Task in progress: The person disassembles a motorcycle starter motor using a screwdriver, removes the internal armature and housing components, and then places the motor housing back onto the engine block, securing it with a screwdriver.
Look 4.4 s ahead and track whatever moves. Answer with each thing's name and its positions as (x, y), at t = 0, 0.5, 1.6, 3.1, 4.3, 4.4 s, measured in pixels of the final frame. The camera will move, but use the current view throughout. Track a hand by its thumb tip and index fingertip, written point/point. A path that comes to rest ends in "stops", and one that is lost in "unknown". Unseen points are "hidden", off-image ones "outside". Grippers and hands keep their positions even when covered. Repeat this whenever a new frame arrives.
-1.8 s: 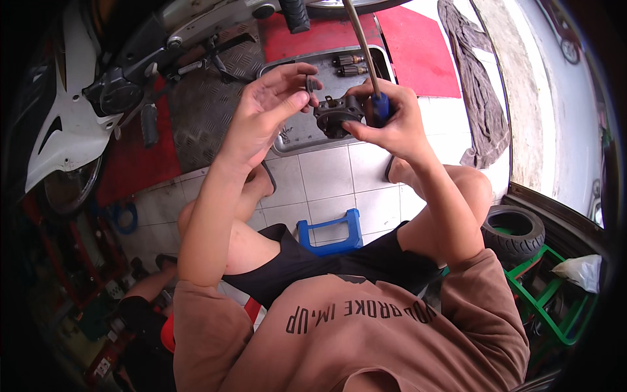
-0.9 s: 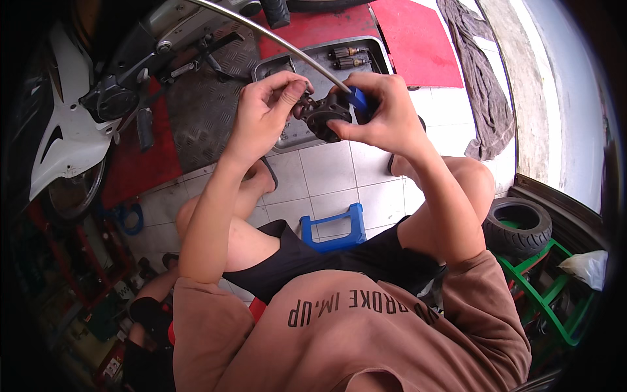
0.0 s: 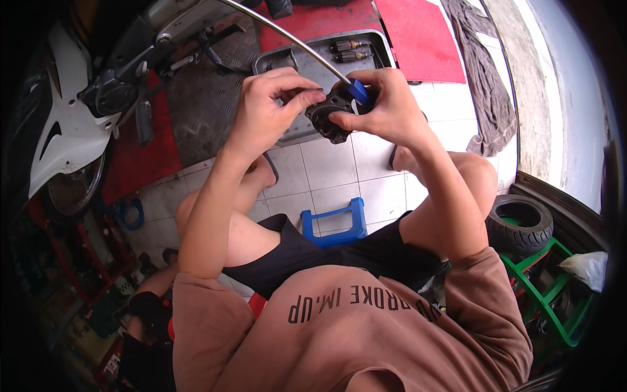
long blue-handled screwdriver: (318, 59) (357, 48) (358, 47) (347, 68) (360, 120) (360, 120)
round dark starter motor end housing: (331, 114) (336, 99) (333, 102) (170, 81) hidden hidden
left hand: (319, 96)/(318, 89) (326, 105)/(325, 68) (338, 117)/(332, 73) (148, 69)/(167, 46) (163, 59)/(178, 52) (164, 58)/(178, 52)
right hand: (337, 116)/(346, 100) (342, 100)/(351, 89) (339, 97)/(349, 88) (387, 98)/(391, 96) (381, 121)/(390, 119) (381, 121)/(389, 119)

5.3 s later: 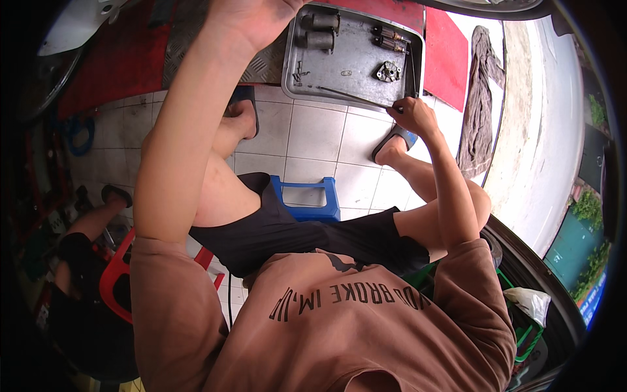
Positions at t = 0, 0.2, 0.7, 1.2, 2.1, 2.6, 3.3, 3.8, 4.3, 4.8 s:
long blue-handled screwdriver: (368, 101) (367, 101) (360, 99) (361, 93) (392, 75) (397, 73) (397, 73) (398, 74) (400, 78) (405, 76)
round dark starter motor end housing: hidden hidden hidden hidden (285, 38) (308, 49) (316, 43) (312, 45) (308, 45) (313, 43)
left hand: outside outside outside outside (304, 8)/(298, 19) (322, 12)/(331, 31) (328, 16)/(332, 24) (330, 19)/(331, 20) (333, 22)/(333, 21) (333, 18)/(335, 17)
right hand: (389, 109)/(395, 110) (387, 110)/(393, 110) (382, 108)/(389, 108) (379, 102)/(387, 103) (419, 96)/(421, 100) (425, 102)/(425, 104) (424, 100)/(423, 103) (425, 101)/(426, 103) (429, 108)/(430, 108) (433, 105)/(433, 108)

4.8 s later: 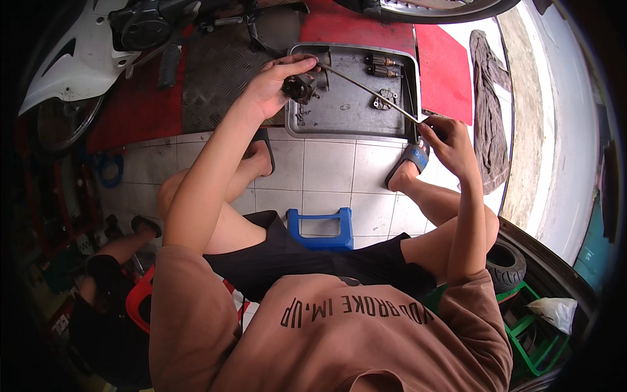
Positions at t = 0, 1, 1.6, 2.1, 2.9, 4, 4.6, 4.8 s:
long blue-handled screwdriver: (391, 104) (391, 95) (387, 99) (388, 103) (395, 90) (420, 72) stops
round dark starter motor end housing: (299, 88) (281, 65) (283, 62) (285, 64) (268, 59) (286, 43) (288, 44) (291, 46)
left hand: (312, 62)/(315, 59) (276, 34)/(287, 39) (279, 37)/(290, 39) (291, 44)/(295, 39) (286, 61)/(285, 34) (311, 50)/(306, 21) (308, 37)/(305, 19) (309, 39)/(307, 22)
right hand: (421, 127)/(424, 130) (418, 130)/(423, 123) (418, 130)/(423, 121) (419, 139)/(425, 123) (439, 128)/(445, 114) (468, 108)/(479, 98) (461, 114)/(474, 102) (467, 113)/(480, 100)

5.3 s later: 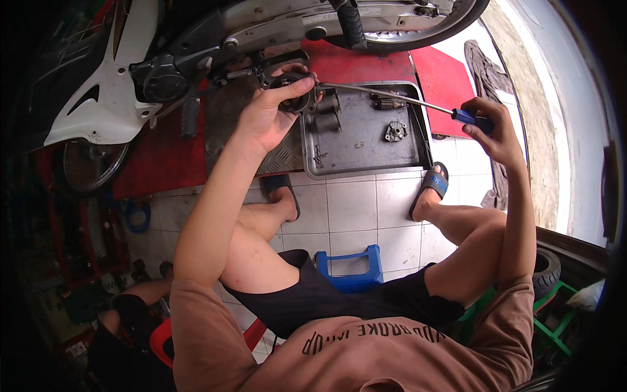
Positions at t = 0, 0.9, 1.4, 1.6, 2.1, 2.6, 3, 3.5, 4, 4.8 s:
long blue-handled screwdriver: (413, 101) (415, 100) (417, 101) (416, 102) (404, 95) (399, 99) (380, 143) (376, 152) stops
round dark starter motor end housing: (294, 92) (297, 92) (299, 93) (295, 93) (279, 96) (270, 98) (277, 105) (284, 109) stops
left hand: (306, 81)/(305, 70) (309, 83)/(306, 69) (311, 84)/(310, 69) (306, 83)/(305, 69) (288, 88)/(287, 72) (278, 88)/(276, 72) (285, 93)/(279, 84) (297, 95)/(288, 84) stops
right hand: (459, 128)/(468, 108) (464, 125)/(472, 109) (466, 124)/(473, 112) (462, 128)/(468, 112) (454, 114)/(460, 97) (446, 119)/(446, 105) (411, 142)/(408, 135) (404, 150)/(401, 143) stops

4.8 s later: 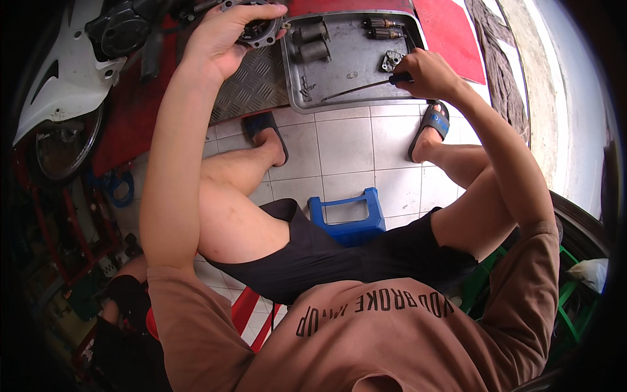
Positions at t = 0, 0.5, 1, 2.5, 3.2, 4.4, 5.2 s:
long blue-handled screwdriver: (372, 84) (372, 85) (372, 86) (373, 79) (397, 37) (418, 35) (416, 38)
round dark starter motor end housing: (260, 25) (259, 26) (259, 26) (259, 28) (264, 45) (285, 29) (284, 35)
left hand: (275, 10)/(266, 1) (275, 9)/(266, 1) (275, 10)/(266, 1) (274, 10)/(268, 2) (279, 52)/(279, 37) (306, 31)/(301, 26) (308, 36)/(304, 29)
right hand: (404, 81)/(400, 75) (403, 80)/(399, 74) (402, 80)/(401, 75) (403, 75)/(400, 69) (444, 51)/(443, 43) (470, 57)/(467, 45) (473, 59)/(467, 46)

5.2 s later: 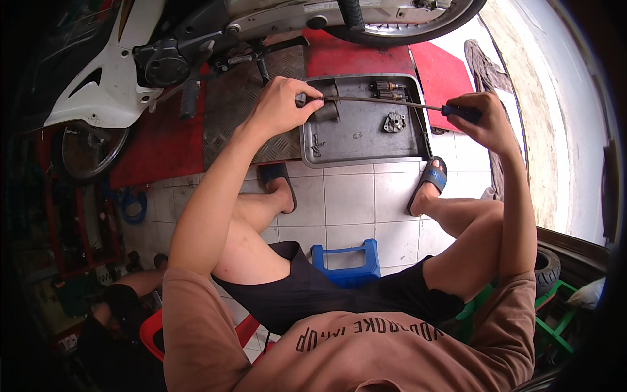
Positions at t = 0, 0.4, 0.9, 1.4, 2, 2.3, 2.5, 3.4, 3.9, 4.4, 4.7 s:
long blue-handled screwdriver: (409, 104) (410, 105) (415, 87) (410, 90) (407, 94) (402, 97) (403, 98) (397, 100) (398, 96) stops
round dark starter motor end housing: (302, 99) (301, 101) (283, 92) (279, 78) (283, 75) (281, 78) (285, 79) (278, 80) stops
left hand: (321, 102)/(319, 95) (322, 108)/(321, 99) (297, 55)/(305, 64) (271, 54)/(286, 55) (275, 51)/(294, 53) (272, 52)/(285, 54) (276, 51)/(281, 53) (269, 53)/(275, 56) stops

